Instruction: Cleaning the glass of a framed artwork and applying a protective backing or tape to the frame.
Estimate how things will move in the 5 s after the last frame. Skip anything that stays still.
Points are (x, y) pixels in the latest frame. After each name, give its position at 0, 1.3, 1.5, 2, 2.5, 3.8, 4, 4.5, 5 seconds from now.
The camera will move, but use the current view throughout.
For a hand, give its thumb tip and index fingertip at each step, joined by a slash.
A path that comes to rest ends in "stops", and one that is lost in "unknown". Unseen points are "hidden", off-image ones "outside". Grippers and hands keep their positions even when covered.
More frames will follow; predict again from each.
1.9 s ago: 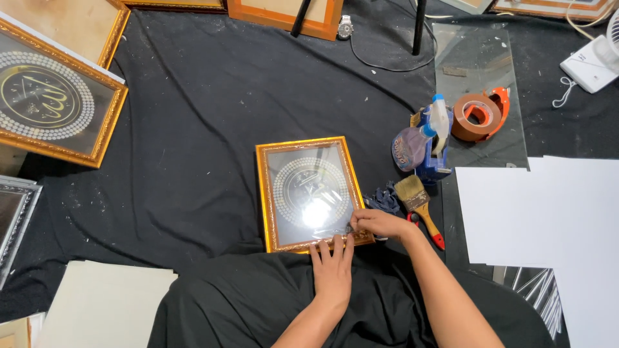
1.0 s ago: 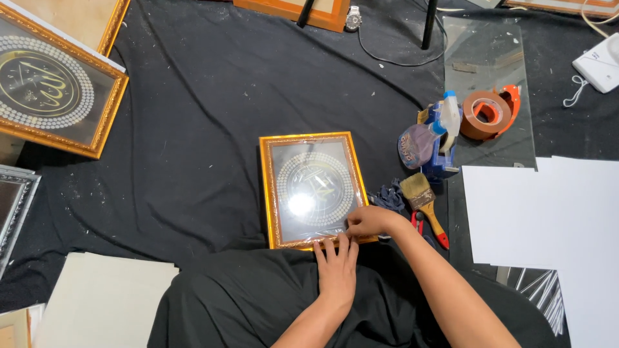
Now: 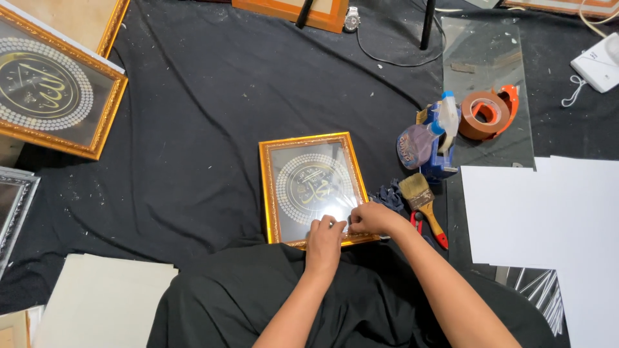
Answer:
left hand: (343, 231)/(344, 224) (339, 233)/(339, 237) (339, 232)/(338, 238) (339, 239)/(327, 226) (332, 235)/(332, 237) (332, 236)/(334, 236) (323, 236)/(329, 239) (320, 234)/(327, 239) (332, 237)/(335, 240)
right hand: (350, 230)/(354, 230) (356, 229)/(369, 230) (364, 229)/(371, 227) (359, 224)/(366, 219) (368, 214)/(365, 216) (362, 232)/(346, 233) (365, 233)/(347, 231) (356, 235)/(353, 232) (362, 236)/(349, 233)

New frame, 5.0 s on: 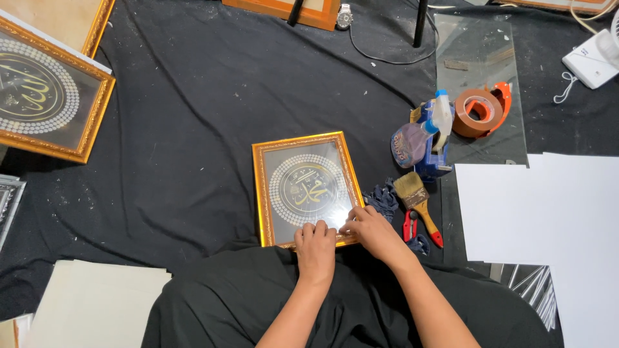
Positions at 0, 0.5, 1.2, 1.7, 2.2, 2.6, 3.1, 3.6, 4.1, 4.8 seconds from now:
left hand: (328, 234)/(330, 237) (334, 228)/(330, 237) (342, 233)/(336, 232) (342, 233)/(335, 233) (342, 233)/(335, 234) (344, 230)/(336, 233) (345, 230)/(337, 231) (345, 228)/(337, 232) (346, 230)/(337, 232) (346, 229)/(340, 224)
right hand: (357, 233)/(344, 231) (345, 228)/(349, 227) (347, 227)/(353, 227) (353, 230)/(353, 230) (354, 231)/(353, 228) (352, 234)/(355, 230) (358, 242)/(357, 231) (357, 236)/(362, 232) (357, 236)/(361, 234) (358, 227)/(365, 227)

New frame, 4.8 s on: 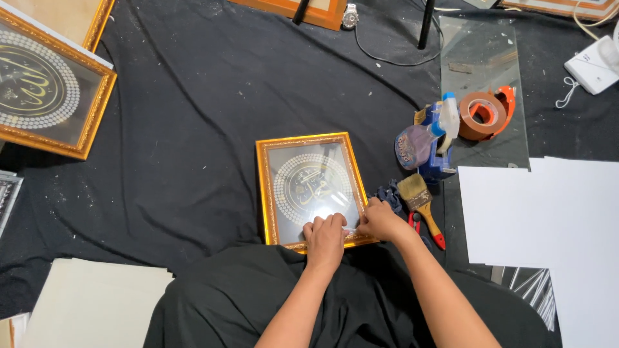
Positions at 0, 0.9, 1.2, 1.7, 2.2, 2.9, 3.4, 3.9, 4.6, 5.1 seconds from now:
strip of clear tape: hidden hidden hidden hidden hidden hidden (448, 163) (447, 170) (446, 174) (445, 184)
left hand: (349, 231)/(343, 227) (349, 229)/(342, 225) (347, 232)/(341, 226) (346, 230)/(339, 225) (340, 227)/(333, 223) (327, 225)/(324, 218) (317, 233)/(319, 228) (326, 233)/(324, 232) stops
right hand: (360, 229)/(367, 230) (360, 231)/(366, 230) (358, 234)/(363, 232) (354, 230)/(370, 215) (361, 229)/(372, 212) (448, 164)/(447, 164) (454, 162)/(453, 164) (450, 174)/(453, 174) (445, 181)/(449, 182) (447, 188)/(452, 189)

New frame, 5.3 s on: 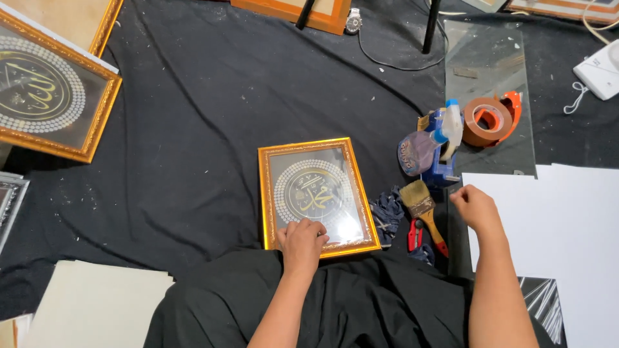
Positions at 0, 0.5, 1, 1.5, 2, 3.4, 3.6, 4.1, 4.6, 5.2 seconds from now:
strip of clear tape: (450, 194) (353, 230) (331, 235) (329, 235) (329, 235) (332, 237) hidden hidden hidden hidden
right hand: (453, 196)/(457, 199) (358, 232)/(354, 232) (337, 237)/(340, 237) (335, 238)/(340, 237) (333, 237)/(339, 235) (340, 243)/(342, 235) (347, 230)/(346, 218) (335, 237)/(338, 233) stops

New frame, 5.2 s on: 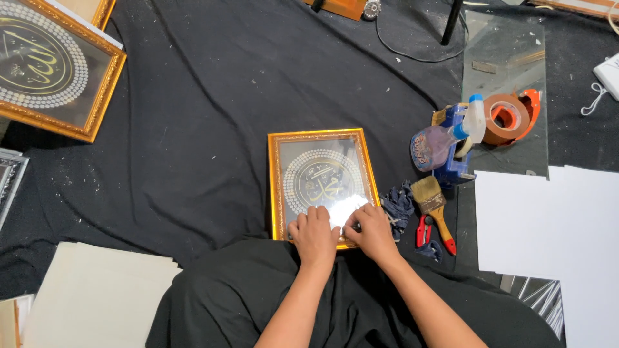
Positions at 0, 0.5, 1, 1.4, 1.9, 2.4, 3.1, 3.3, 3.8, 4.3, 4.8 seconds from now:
left hand: (336, 232)/(326, 223) (317, 225)/(315, 221) (336, 243)/(330, 226) (334, 234)/(330, 232) (333, 231)/(330, 236) (332, 232)/(332, 237) (335, 233)/(335, 235) (335, 233)/(333, 234) (343, 250)/(337, 217) (338, 231)/(333, 225) (334, 228)/(331, 232)
right hand: (345, 229)/(352, 227) (361, 215)/(362, 212) (358, 224)/(354, 219) (351, 235)/(350, 227) (354, 231)/(354, 226) (356, 227)/(353, 226) (352, 231)/(349, 226) (351, 233)/(354, 230) stops

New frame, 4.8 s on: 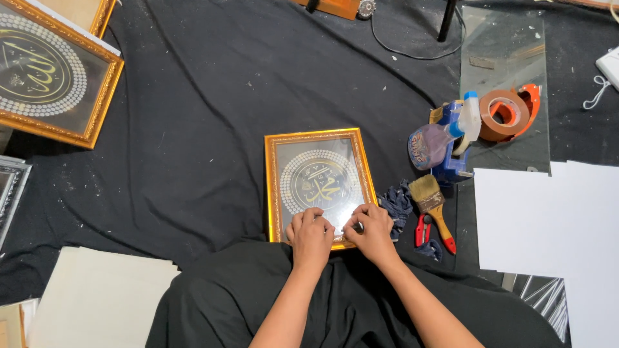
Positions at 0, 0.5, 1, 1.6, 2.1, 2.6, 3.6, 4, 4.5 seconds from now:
left hand: (331, 229)/(327, 233) (326, 231)/(324, 231) (328, 231)/(323, 235) (326, 230)/(324, 233) (327, 229)/(324, 232) (325, 231)/(321, 233) (343, 244)/(335, 215) (347, 256)/(323, 221) (290, 213)/(258, 204)
right hand: (346, 231)/(350, 231) (346, 230)/(350, 231) (346, 229)/(349, 230) (357, 214)/(348, 199) (352, 219)/(338, 217) (342, 227)/(337, 217) (349, 220)/(338, 215) (341, 223)/(336, 216) (381, 202)/(382, 192)

